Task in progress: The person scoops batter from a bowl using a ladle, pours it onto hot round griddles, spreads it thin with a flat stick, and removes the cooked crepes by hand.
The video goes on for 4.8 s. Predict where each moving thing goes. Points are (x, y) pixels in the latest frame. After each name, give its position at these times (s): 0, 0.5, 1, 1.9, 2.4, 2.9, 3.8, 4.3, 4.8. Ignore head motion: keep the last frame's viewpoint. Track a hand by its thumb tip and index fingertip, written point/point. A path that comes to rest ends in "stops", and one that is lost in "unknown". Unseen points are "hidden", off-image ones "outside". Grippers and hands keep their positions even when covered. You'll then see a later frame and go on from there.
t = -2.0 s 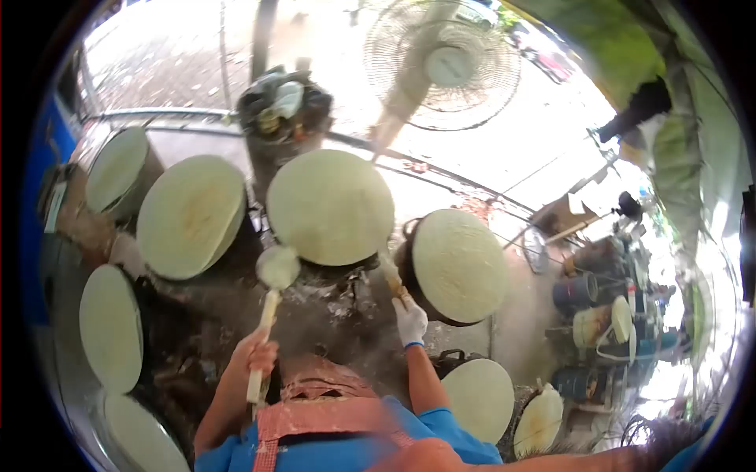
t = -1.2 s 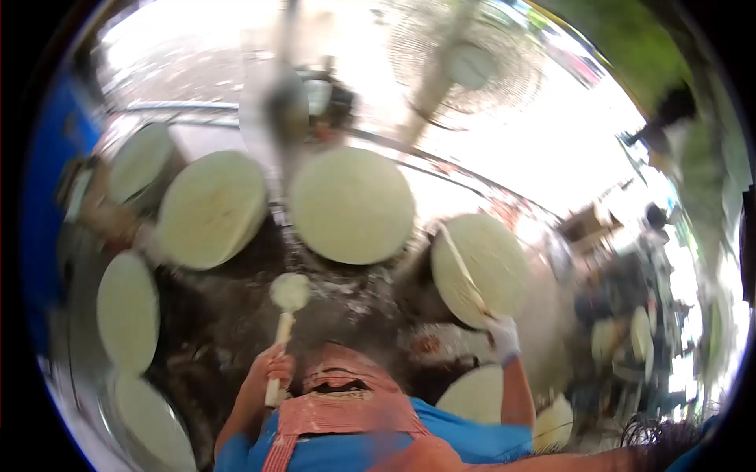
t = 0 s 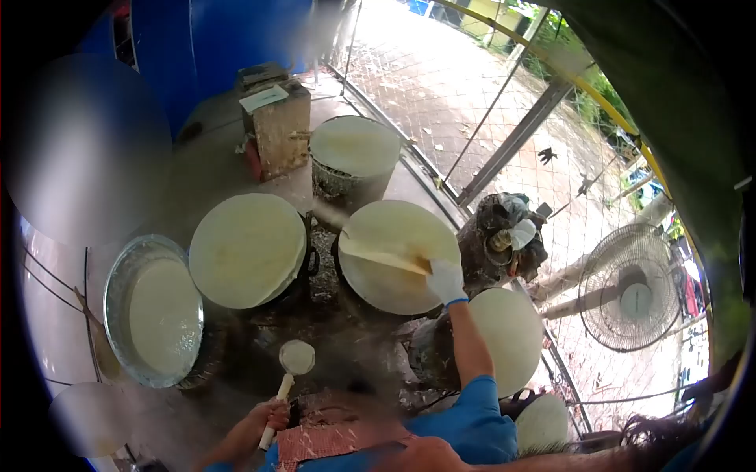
ladle with pale handle: (287, 383) (299, 358) (241, 373) (220, 336) (134, 343) (134, 356) (98, 325) (325, 339) (406, 236)
long flat wooden stick: (380, 256) (478, 100) (379, 75) (417, 131) (161, 281) (164, 346) (157, 332) (390, 385) (449, 289)
round crepe with browned center: (399, 255) (464, 172) (407, 163) (358, 148) stops
left hand: (280, 399)/(285, 399) (292, 380)/(301, 376) (245, 396)/(248, 393) (220, 371)/(228, 366) (142, 356)/(142, 356) (135, 353)/(136, 353) (102, 359)/(105, 376) (307, 346)/(326, 350) (395, 247)/(400, 232)
right hand: (428, 272)/(433, 262) (507, 161)/(512, 161) (417, 106)/(422, 109) (403, 158)/(407, 162) (181, 266)/(188, 260) (181, 355)/(193, 346) (205, 380)/(219, 373) (414, 445)/(423, 441) (449, 337)/(457, 330)

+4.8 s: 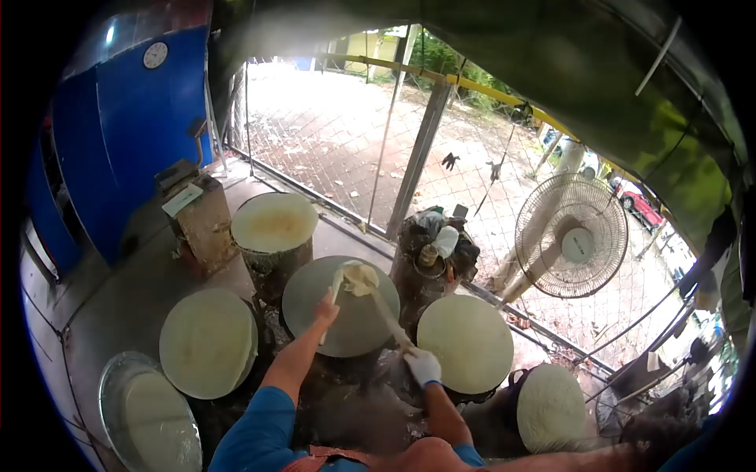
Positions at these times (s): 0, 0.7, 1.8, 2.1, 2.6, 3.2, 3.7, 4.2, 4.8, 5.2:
ladle with pale handle: (337, 286) (278, 319) (270, 344) (271, 345) (263, 372) (265, 396) (262, 412) (248, 428) (236, 437) (267, 431)
long flat wooden stick: (387, 315) (375, 293) (363, 282) (357, 295) (351, 270) (324, 307) (339, 331) (301, 349) (369, 337) (387, 315)
left hand: (332, 299)/(330, 283) (265, 355)/(265, 333) (268, 378)/(261, 356) (272, 377)/(262, 357) (273, 407)/(259, 390) (279, 427)/(262, 408) (274, 444)/(257, 424) (248, 459)/(246, 440) (233, 467)/(237, 454) (266, 455)/(265, 447)
right hand: (406, 356)/(411, 347) (385, 323)/(385, 320) (390, 304)/(387, 305) (389, 311)/(385, 312) (380, 292)/(377, 294) (377, 310)/(374, 312) (401, 325)/(396, 327) (332, 401)/(337, 397) (376, 379)/(379, 380) (390, 356)/(393, 358)

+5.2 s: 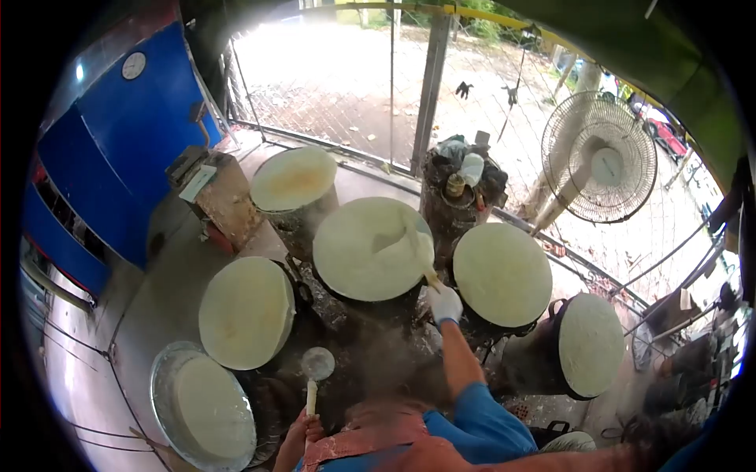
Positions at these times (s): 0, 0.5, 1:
ladle with pale handle: (312, 391) (319, 381) (287, 382)
long flat wooden stick: (421, 251) (414, 202) (399, 261)
left hand: (313, 416)/(312, 407) (322, 399)/(321, 404) (289, 403)/(288, 411)
right hand: (428, 294)/(431, 295) (429, 246)/(430, 246) (409, 307)/(409, 302)

